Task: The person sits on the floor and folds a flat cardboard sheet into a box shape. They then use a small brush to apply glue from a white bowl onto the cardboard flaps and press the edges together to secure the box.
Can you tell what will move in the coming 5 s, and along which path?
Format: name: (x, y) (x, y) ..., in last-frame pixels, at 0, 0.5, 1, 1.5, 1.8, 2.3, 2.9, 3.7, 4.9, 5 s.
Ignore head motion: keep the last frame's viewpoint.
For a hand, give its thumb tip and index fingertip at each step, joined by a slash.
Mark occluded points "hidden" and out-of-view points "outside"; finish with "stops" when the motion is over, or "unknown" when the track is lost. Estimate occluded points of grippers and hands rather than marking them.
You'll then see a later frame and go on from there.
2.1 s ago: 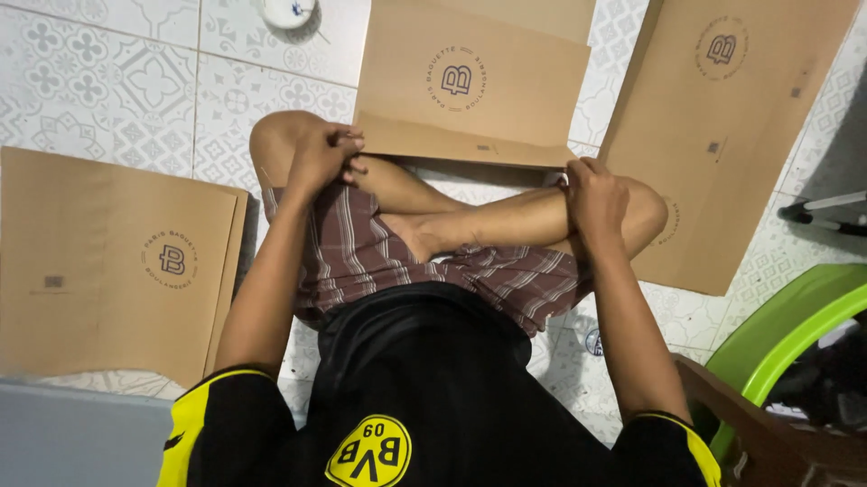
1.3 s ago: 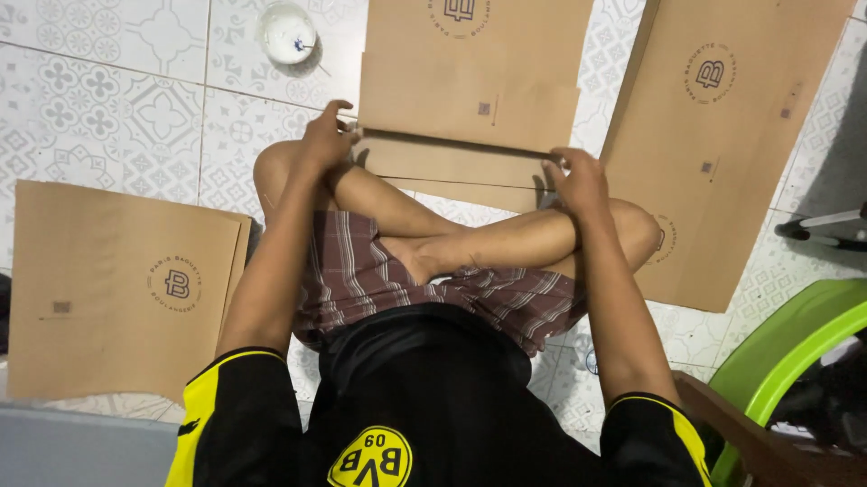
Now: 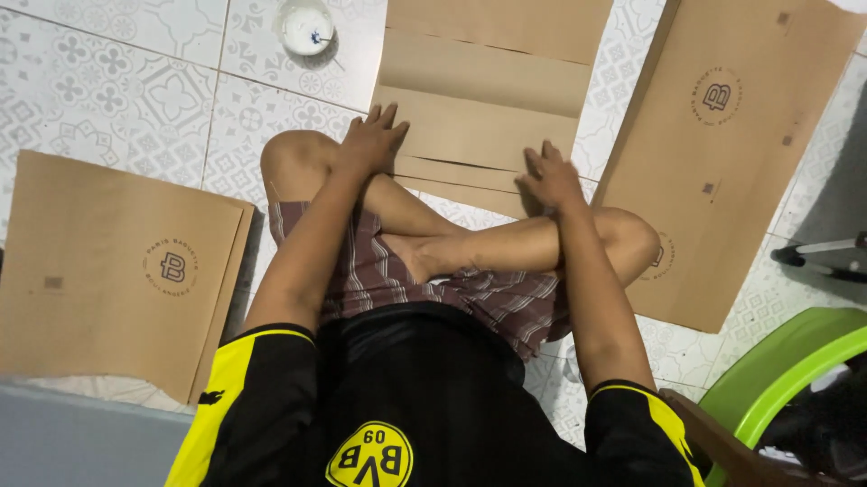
brown cardboard sheet with logo and folded flap: (484, 74) (465, 81) (471, 58) (471, 58) (471, 58) (471, 58) (471, 58) (471, 58) (484, 81) (482, 82)
small blue-tipped glue brush: (329, 53) (329, 53) (329, 53) (323, 25) (322, 17) (326, 30) (320, 34) (368, 43) (530, 100) (532, 97)
left hand: (386, 174)/(406, 125) (399, 154)/(391, 149) (307, 53)/(310, 65) (323, 51)/(318, 58) (328, 57)/(327, 64) (305, 50)/(303, 63) (325, 54)/(320, 60) (363, 81)/(360, 78) (386, 96)/(384, 107) (384, 88)/(378, 88)
right hand: (521, 174)/(524, 149) (500, 181)/(508, 181) (356, 63)/(359, 45) (336, 33)/(340, 36) (335, 19)/(339, 31) (339, 35)/(338, 33) (329, 41)/(328, 39) (379, 56)/(377, 62) (539, 113)/(535, 112) (535, 109)/(535, 106)

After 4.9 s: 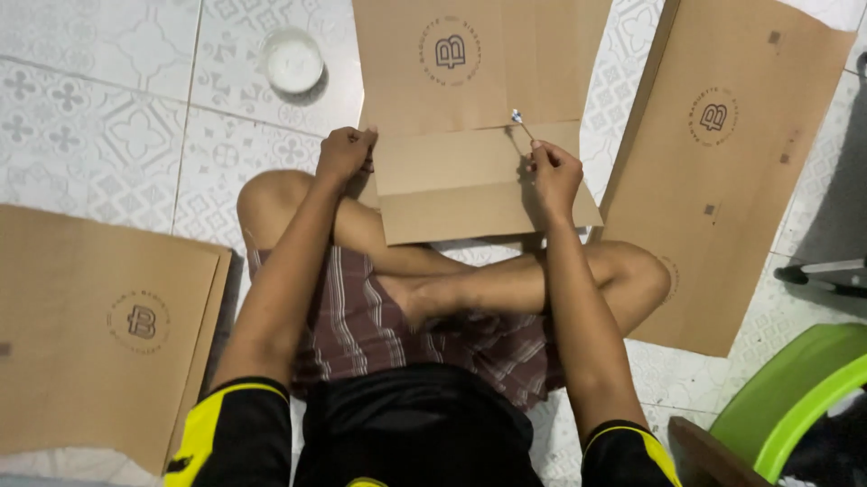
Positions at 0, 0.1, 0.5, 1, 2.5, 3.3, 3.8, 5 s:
brown cardboard sheet with logo and folded flap: (477, 115) (475, 115) (482, 112) (485, 115) (493, 118) stops
small blue-tipped glue brush: (527, 133) (528, 129) (527, 132) (524, 133) (432, 156) (423, 164) (447, 156) (487, 142)
left hand: (373, 133)/(371, 143) (371, 124)/(365, 124) (379, 126)/(374, 121) (383, 129)/(377, 122) (398, 142)/(394, 131) (400, 138)/(392, 124) stops
right hand: (537, 147)/(532, 145) (532, 142)/(532, 139) (537, 143)/(537, 139) (535, 145)/(534, 141) (447, 165)/(444, 163) (435, 178)/(430, 170) (457, 167)/(452, 167) (497, 158)/(488, 164)

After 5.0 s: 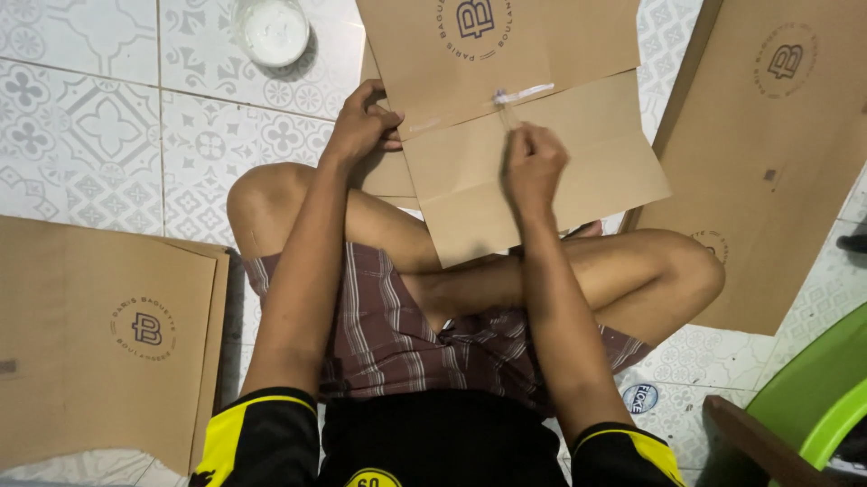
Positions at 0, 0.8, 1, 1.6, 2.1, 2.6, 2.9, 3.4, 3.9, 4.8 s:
small blue-tipped glue brush: (511, 114) (512, 115) (504, 118) (472, 131) (469, 133) (438, 143) (429, 150) (431, 147) (427, 145) (441, 139)
right hand: (524, 133)/(512, 140) (524, 135)/(513, 141) (517, 136)/(506, 140) (487, 145)/(481, 159) (481, 148)/(471, 150) (449, 161)/(444, 153) (442, 166)/(436, 160) (448, 159)/(441, 156) (439, 159)/(436, 154) (453, 154)/(448, 148)

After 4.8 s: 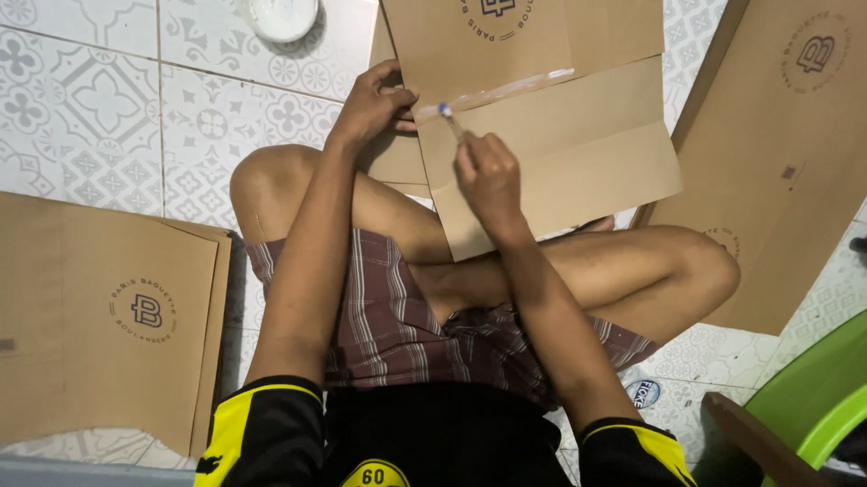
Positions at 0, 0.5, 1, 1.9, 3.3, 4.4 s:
brown cardboard sheet with logo and folded flap: (536, 74) (537, 75) (532, 76) (529, 70) (523, 65) (515, 65)
small blue-tipped glue brush: (455, 126) (469, 119) (534, 100) (591, 83) (579, 82) (635, 74)
left hand: (416, 95)/(419, 72) (415, 92)/(419, 70) (411, 92)/(421, 78) (408, 73)/(401, 83) (401, 72)/(409, 65) (390, 67)/(399, 54)
right hand: (467, 143)/(462, 136) (479, 136)/(474, 127) (546, 115)/(539, 107) (605, 100)/(594, 110) (586, 105)/(583, 96) (639, 101)/(631, 115)

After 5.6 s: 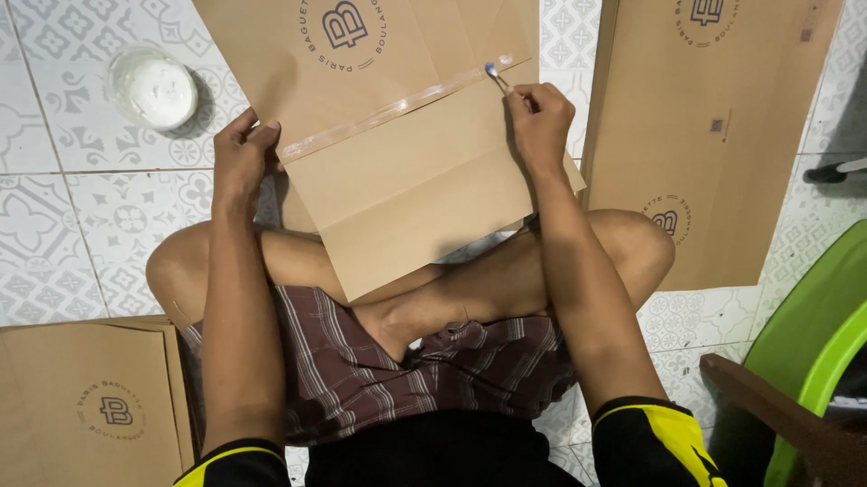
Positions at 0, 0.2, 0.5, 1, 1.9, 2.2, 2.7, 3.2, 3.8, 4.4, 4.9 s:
brown cardboard sheet with logo and folded flap: (401, 95) (399, 93) (401, 92) (406, 96) (437, 92) stops
small blue-tipped glue brush: (501, 84) (529, 70) (531, 67) (509, 81) (537, 78) (566, 70) (553, 74) (562, 69) (542, 78) (539, 75) (556, 71)
left hand: (276, 126)/(284, 116) (275, 126)/(284, 114) (276, 128)/(283, 114) (287, 126)/(290, 121) (323, 123)/(296, 141) (322, 124)/(295, 140) (319, 122)/(295, 142) (318, 122)/(300, 139) (320, 124)/(313, 134) (316, 123)/(313, 127) (319, 123)/(303, 140)
right hand: (511, 90)/(510, 95) (537, 79)/(535, 84) (544, 81)/(537, 83) (521, 89)/(519, 89) (555, 88)/(548, 92) (579, 74)/(575, 85) (558, 82)/(556, 79) (573, 72)/(570, 79) (549, 86)/(547, 86) (554, 80)/(549, 79) (564, 74)/(565, 82)

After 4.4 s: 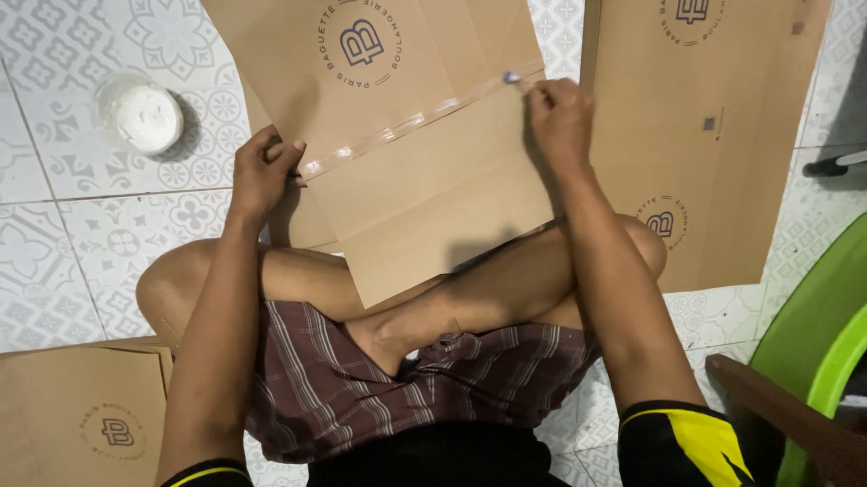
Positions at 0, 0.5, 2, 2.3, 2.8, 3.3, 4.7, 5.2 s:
small blue-tipped glue brush: (523, 85) (540, 81) (524, 87) (479, 107) (472, 109) (453, 117) (430, 125) (389, 144)
left hand: (301, 142)/(298, 146) (304, 142)/(288, 160) (301, 143)/(301, 147) (304, 143)/(296, 129) (304, 145)/(296, 129) (306, 145)/(298, 129) stops
right hand: (538, 90)/(533, 89) (548, 84)/(549, 91) (536, 89)/(537, 91) (489, 111)/(489, 110) (485, 113)/(484, 112) (465, 124)/(462, 124) (444, 129)/(439, 125) (399, 149)/(396, 147)

